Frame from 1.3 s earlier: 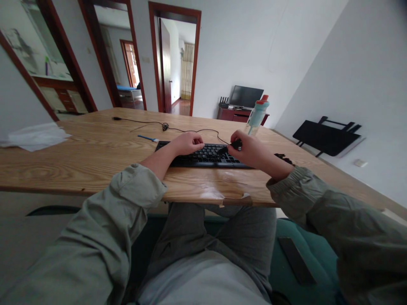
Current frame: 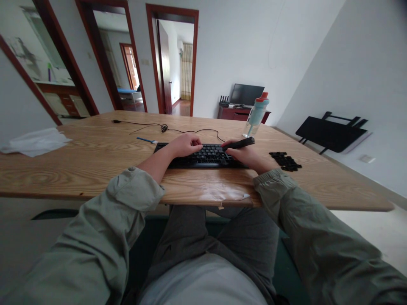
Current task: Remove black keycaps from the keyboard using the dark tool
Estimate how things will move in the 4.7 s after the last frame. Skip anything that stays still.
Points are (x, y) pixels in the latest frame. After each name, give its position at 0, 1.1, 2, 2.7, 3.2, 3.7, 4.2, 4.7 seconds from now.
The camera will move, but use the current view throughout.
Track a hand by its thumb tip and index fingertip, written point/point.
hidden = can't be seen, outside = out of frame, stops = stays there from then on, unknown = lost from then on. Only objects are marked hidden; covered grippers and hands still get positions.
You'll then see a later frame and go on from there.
dark handheld keycap tool: (240, 144) (231, 147) (225, 142) (223, 141) (224, 142) (221, 155) (226, 147) (216, 140)
left hand: (202, 148)/(200, 149) (202, 148)/(200, 149) (200, 154)/(202, 152) (202, 157)/(203, 157) (203, 156)/(202, 159) (202, 159)/(202, 163) (202, 159)/(201, 154) (199, 156)/(201, 156)
right hand: (226, 152)/(221, 149) (213, 151)/(212, 151) (210, 145)/(211, 149) (210, 144)/(213, 147) (210, 145)/(214, 149) (209, 156)/(210, 156) (213, 155)/(211, 153) (206, 151)/(206, 151)

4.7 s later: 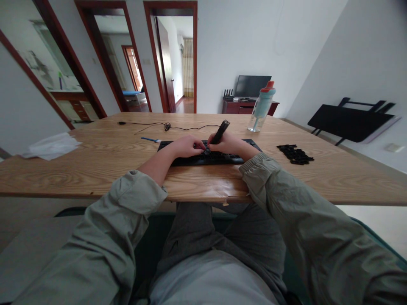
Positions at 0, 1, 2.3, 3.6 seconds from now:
dark handheld keycap tool: (219, 135) (211, 132) (210, 131) (239, 120)
right hand: (209, 147)/(209, 147) (201, 147)/(207, 148) (201, 142)/(207, 145) (227, 127)/(228, 129)

